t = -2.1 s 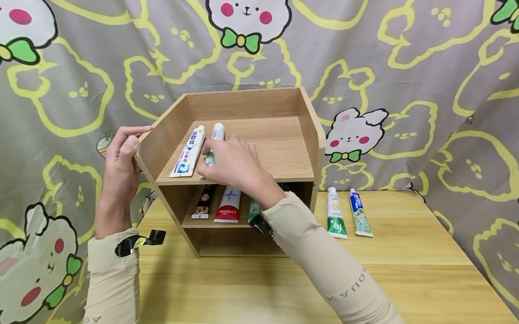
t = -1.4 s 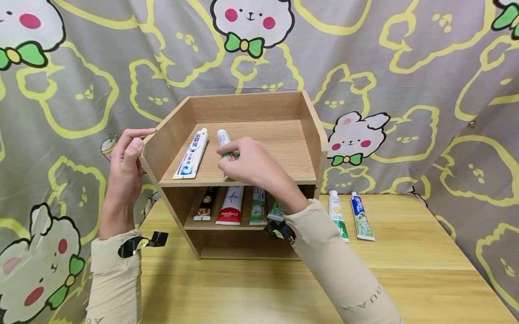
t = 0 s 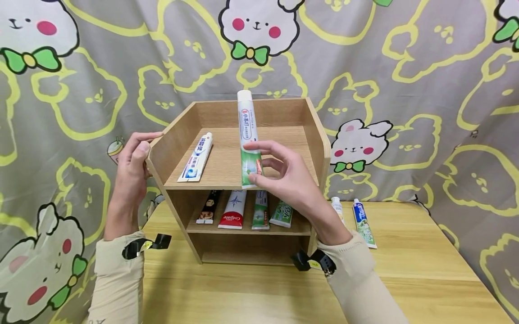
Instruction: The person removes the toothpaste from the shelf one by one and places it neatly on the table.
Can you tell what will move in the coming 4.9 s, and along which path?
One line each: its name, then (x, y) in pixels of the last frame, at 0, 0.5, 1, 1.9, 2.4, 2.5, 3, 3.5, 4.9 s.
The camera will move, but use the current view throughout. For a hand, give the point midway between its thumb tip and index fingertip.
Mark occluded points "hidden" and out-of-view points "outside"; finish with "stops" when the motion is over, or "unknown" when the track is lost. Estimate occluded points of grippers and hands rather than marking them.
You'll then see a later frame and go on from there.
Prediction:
white and green toothpaste tube: (249, 139) (253, 149) (263, 159) (293, 179) (319, 183) (324, 184) (346, 184) (361, 185) (389, 192)
right hand: (247, 163) (254, 175) (264, 190) (297, 212) (321, 218) (326, 218) (347, 216) (364, 210) (395, 210)

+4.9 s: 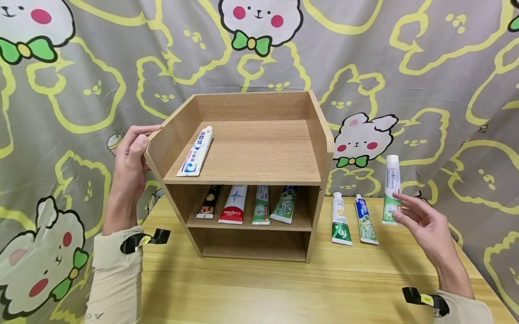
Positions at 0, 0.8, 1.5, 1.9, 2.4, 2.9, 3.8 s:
white and green toothpaste tube: (392, 189) (391, 204) (390, 213) (387, 218) (386, 220) (387, 221) (392, 224)
right hand: (399, 207) (398, 216) (396, 225) (395, 229) (394, 231) (396, 233) (399, 216)

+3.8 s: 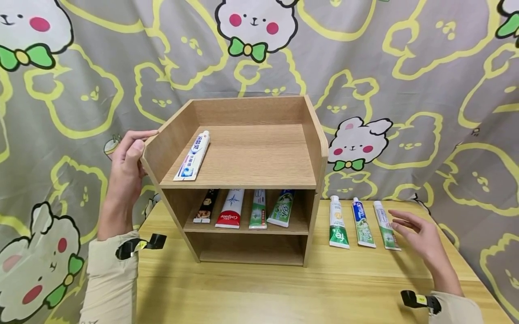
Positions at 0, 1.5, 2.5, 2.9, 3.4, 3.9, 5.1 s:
right hand: (395, 219) (382, 213) (312, 228) (277, 204) (229, 176) (197, 160) (182, 161)

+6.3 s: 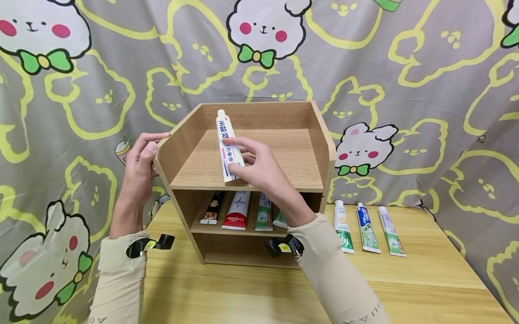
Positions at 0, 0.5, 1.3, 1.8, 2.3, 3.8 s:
white toothpaste tube with blue lettering: (229, 147) (238, 146) (257, 166) (277, 174) (301, 178) (389, 185)
right hand: (225, 154) (234, 163) (259, 189) (277, 200) (301, 205) (391, 206)

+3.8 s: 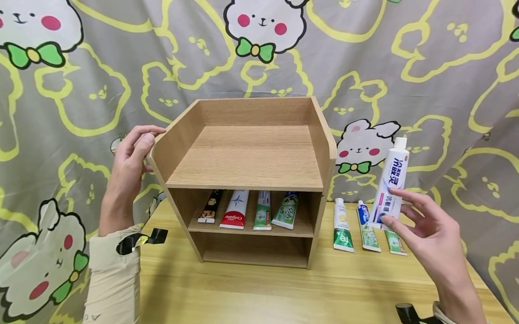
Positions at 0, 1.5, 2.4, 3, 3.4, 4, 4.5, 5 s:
white toothpaste tube with blue lettering: (391, 184) (425, 194) (423, 214) (418, 226) (417, 229) stops
right hand: (393, 207) (429, 209) (428, 225) (421, 235) (419, 238) (425, 238) (429, 240) (432, 237)

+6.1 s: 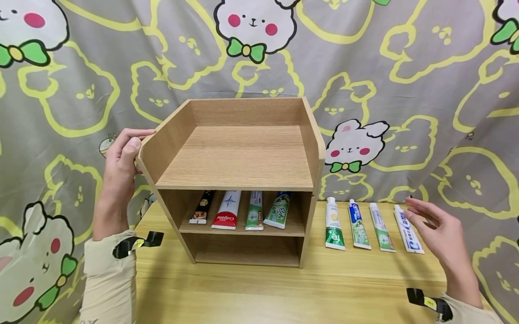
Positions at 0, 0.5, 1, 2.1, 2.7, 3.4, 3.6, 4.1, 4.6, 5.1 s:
right hand: (410, 207) (391, 206) (377, 206) (305, 238) (274, 226) (269, 207) (269, 206) (269, 207) (271, 204) (274, 207)

